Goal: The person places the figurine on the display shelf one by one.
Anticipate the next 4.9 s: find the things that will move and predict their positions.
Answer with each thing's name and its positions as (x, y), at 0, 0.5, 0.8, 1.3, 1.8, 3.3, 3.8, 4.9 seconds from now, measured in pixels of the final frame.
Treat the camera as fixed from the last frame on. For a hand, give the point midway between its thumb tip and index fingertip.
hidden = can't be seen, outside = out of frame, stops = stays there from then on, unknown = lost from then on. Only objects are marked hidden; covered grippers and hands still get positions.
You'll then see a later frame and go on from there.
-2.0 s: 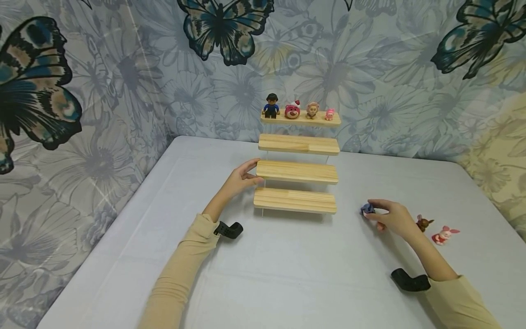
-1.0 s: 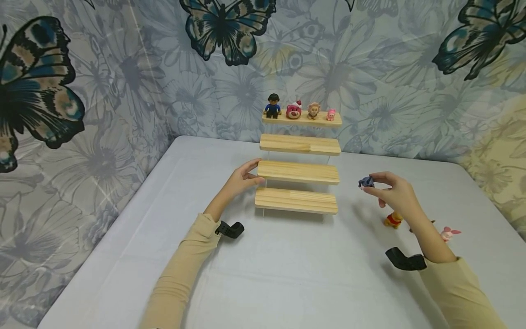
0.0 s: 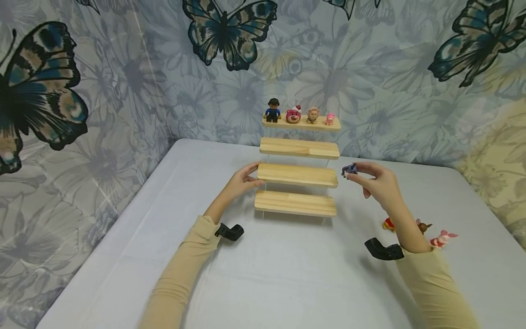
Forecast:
blue-purple Eeyore figurine: (349, 170) (342, 165) (339, 162) (331, 157) (323, 151) (280, 143) (273, 140) (270, 141)
right hand: (359, 169) (352, 163) (349, 159) (342, 155) (334, 148) (289, 139) (282, 135) (280, 136)

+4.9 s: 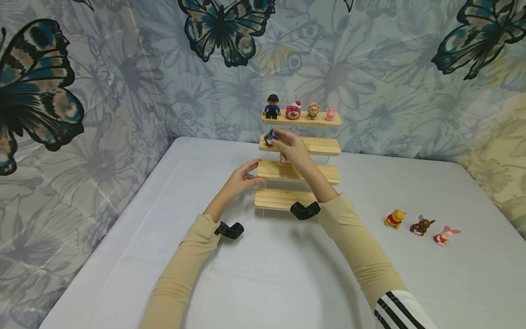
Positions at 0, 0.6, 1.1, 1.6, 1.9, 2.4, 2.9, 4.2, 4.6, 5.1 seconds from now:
right hand: (279, 133) (279, 134) (289, 137) (310, 142) (322, 146) (356, 157) (381, 174) (404, 207) (405, 216) (405, 217)

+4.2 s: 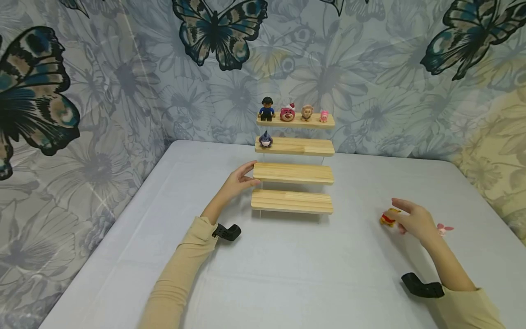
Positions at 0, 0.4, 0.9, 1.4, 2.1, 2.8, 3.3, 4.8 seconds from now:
yellow Winnie the Pooh figurine: (389, 218) (390, 216) (389, 215) (386, 205) (374, 193) (354, 183) (346, 176) (316, 148)
right hand: (397, 205) (398, 214) (398, 215) (395, 205) (385, 193) (364, 182) (356, 175) (322, 144)

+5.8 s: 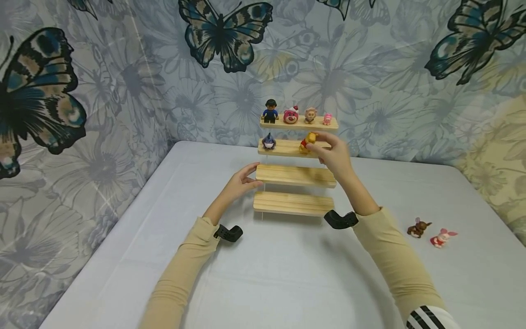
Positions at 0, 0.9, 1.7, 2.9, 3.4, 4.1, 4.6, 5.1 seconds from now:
yellow Winnie the Pooh figurine: (307, 143) (297, 142) (292, 142) stops

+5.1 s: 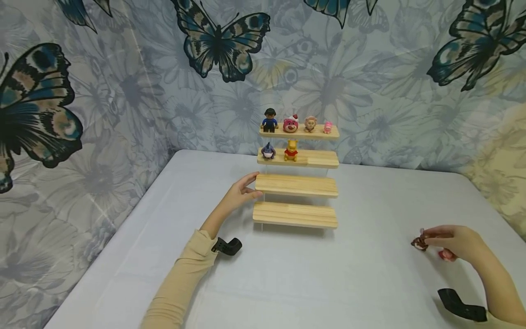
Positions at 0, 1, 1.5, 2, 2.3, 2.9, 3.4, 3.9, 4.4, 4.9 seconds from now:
brown kangaroo figurine: (420, 241) (406, 210) (382, 191) (360, 174) (352, 170) (341, 165) (329, 159) (319, 154) (315, 153) (310, 152)
right hand: (434, 237) (421, 206) (395, 186) (374, 170) (365, 164) (354, 158) (340, 149) (329, 145) (326, 143) (322, 144)

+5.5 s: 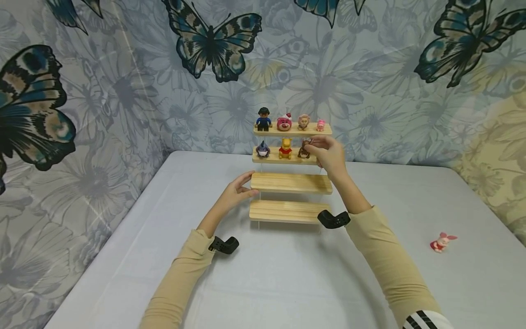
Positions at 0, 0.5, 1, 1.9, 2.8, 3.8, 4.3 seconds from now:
right hand: (316, 141) (318, 143) (339, 154) (392, 192) (460, 217) (452, 238) (452, 244)

